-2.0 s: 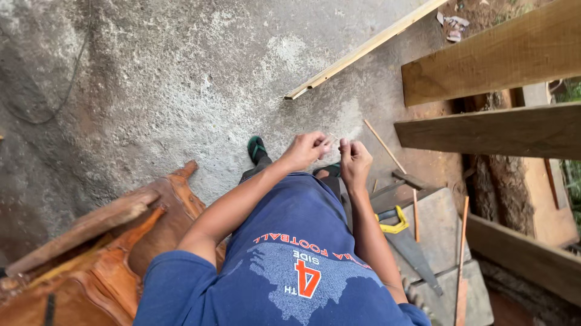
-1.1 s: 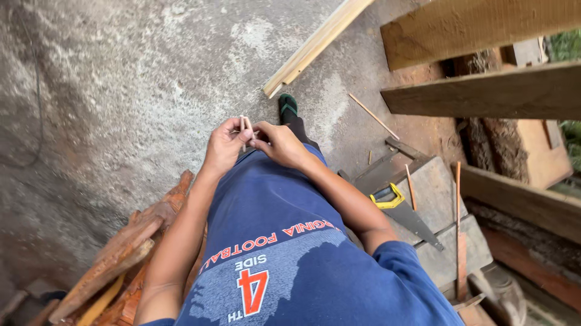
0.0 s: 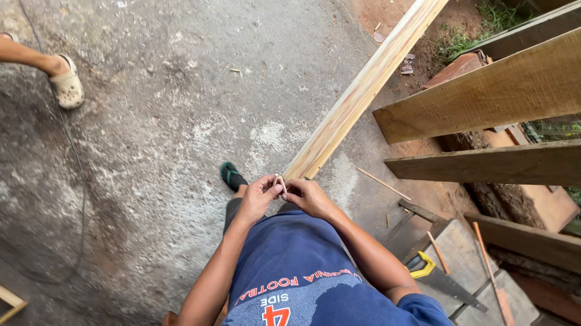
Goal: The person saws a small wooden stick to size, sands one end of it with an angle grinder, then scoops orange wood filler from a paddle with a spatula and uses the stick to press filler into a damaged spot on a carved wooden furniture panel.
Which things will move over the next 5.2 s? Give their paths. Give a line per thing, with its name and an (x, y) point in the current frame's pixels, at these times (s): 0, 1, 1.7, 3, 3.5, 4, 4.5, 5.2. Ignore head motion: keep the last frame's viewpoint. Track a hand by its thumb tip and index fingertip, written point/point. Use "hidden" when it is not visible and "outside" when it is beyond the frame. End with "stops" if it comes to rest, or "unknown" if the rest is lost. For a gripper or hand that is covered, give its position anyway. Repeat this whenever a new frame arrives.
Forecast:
small wooden stick: (275, 182) (267, 187) (317, 211) (199, 37) outside outside outside outside
small wooden stick: (283, 185) (301, 205) (368, 229) (245, 35) outside outside outside outside
left hand: (279, 186)/(283, 185) (272, 183)/(275, 177) (318, 209)/(320, 202) (199, 28)/(203, 21) outside outside outside outside
right hand: (283, 197)/(283, 190) (299, 214)/(301, 211) (362, 235)/(363, 233) (238, 41)/(238, 42) outside outside outside outside

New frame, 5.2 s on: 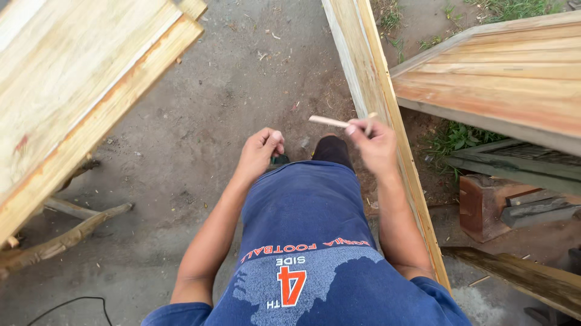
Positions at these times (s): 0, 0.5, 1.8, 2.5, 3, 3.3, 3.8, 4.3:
small wooden stick: (332, 122) outside outside outside outside outside outside outside
small wooden stick: (370, 125) outside outside outside outside outside outside outside
left hand: (280, 131)/(283, 141) (263, 40)/(267, 50) (275, 61)/(270, 74) (282, 58)/(278, 71) (283, 56)/(278, 67) (287, 55)/(284, 65) (286, 56)/(282, 64) outside
right hand: (350, 127)/(350, 125) outside outside outside outside outside outside outside

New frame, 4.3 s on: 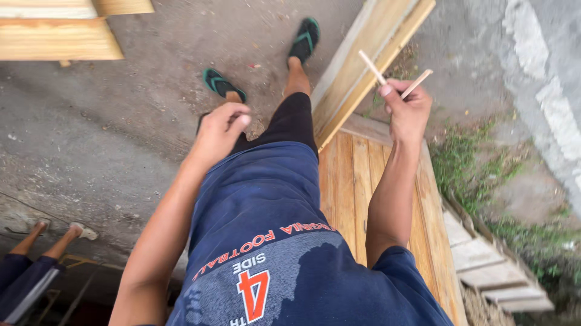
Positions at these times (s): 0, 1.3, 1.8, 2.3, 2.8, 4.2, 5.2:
small wooden stick: (373, 69) outside outside outside outside outside outside
small wooden stick: (416, 84) outside outside outside outside stops
left hand: (247, 119)/(245, 110) outside outside outside outside outside outside
right hand: (383, 86)/(389, 80) outside outside outside outside outside outside

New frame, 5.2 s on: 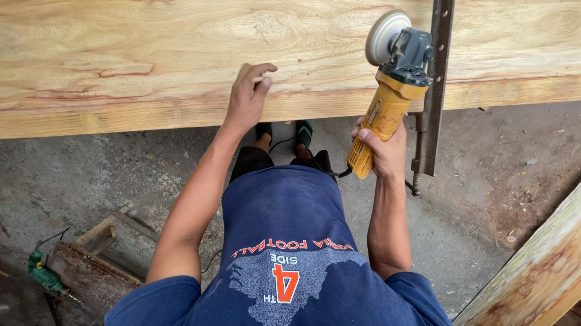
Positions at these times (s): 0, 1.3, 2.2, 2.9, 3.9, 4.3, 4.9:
small wooden stick: (259, 80) (294, 127) (295, 128) (303, 124) (294, 130) stops
yellow angle grinder: (394, 95) (348, 157) (348, 160) (364, 153) (349, 161) stops
left hand: (274, 76)/(274, 73) (290, 132)/(284, 131) (288, 136)/(286, 134) (290, 140)/(287, 138) (287, 140)/(287, 138) (287, 136)/(284, 134) (288, 135)/(285, 133)
right hand: (361, 131)/(370, 114) (331, 189)/(344, 169) (331, 191)/(344, 172) (339, 185)/(353, 166) (334, 193)/(349, 173) stops

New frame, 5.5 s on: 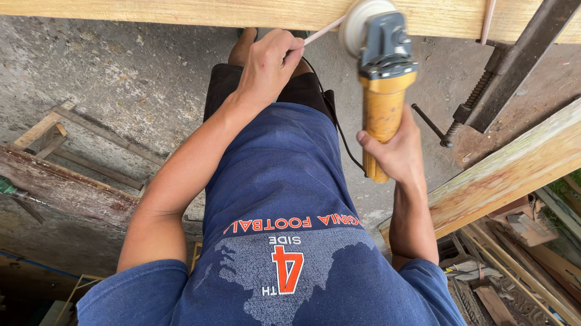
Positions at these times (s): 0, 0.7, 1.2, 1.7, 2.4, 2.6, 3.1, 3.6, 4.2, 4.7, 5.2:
small wooden stick: (321, 33) (313, 34) (321, 31) (323, 33) (319, 32) (320, 32) (317, 32) (308, 37) (299, 44) (312, 21) (308, 18)
yellow angle grinder: (385, 87) (372, 88) (398, 82) (397, 83) (388, 80) (392, 84) (395, 81) (372, 84) (357, 91) (419, 80) (414, 87)
left hand: (303, 48)/(297, 46) (300, 43)/(297, 41) (301, 46)/(296, 44) (302, 53)/(299, 52) (300, 46)/(298, 47) (299, 46)/(298, 49) (296, 46)/(295, 49) (294, 43)/(295, 50) (289, 47)/(292, 59) (292, 31)/(286, 28) (309, 2)/outside
right hand: (359, 134)/(381, 104) (353, 135)/(374, 113) (368, 128)/(390, 102) (368, 130)/(388, 101) (362, 128)/(382, 101) (364, 130)/(386, 101) (365, 129)/(387, 99) (352, 134)/(370, 103) (346, 139)/(363, 109) (380, 125)/(401, 100) (375, 131)/(396, 104)

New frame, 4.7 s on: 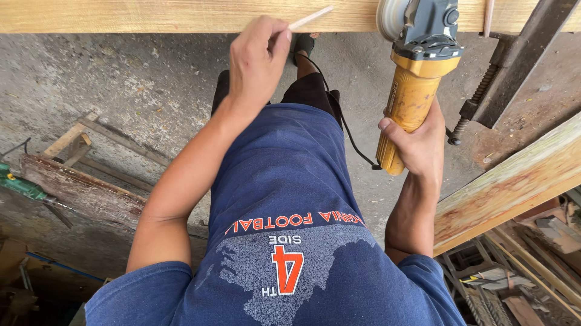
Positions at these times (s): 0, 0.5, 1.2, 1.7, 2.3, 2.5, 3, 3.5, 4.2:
small wooden stick: (309, 19) (306, 17) (302, 14) (307, 27) (301, 35) (310, 32) (303, 37) stops
yellow angle grinder: (420, 73) (416, 81) (404, 78) (389, 81) (362, 87) (379, 82) (362, 86) (366, 86) (360, 86)
left hand: (289, 30)/(283, 28) (308, 2)/outside (288, 30)/(283, 25) (286, 34)/(283, 33) (296, 39)/(288, 38) (297, 41)/(290, 41) (295, 41)/(292, 42) stops
right hand: (383, 121)/(403, 95) (377, 127)/(398, 100) (370, 126)/(390, 96) (360, 133)/(379, 101) (348, 135)/(369, 111) (357, 130)/(378, 102) (349, 134)/(368, 106) stops

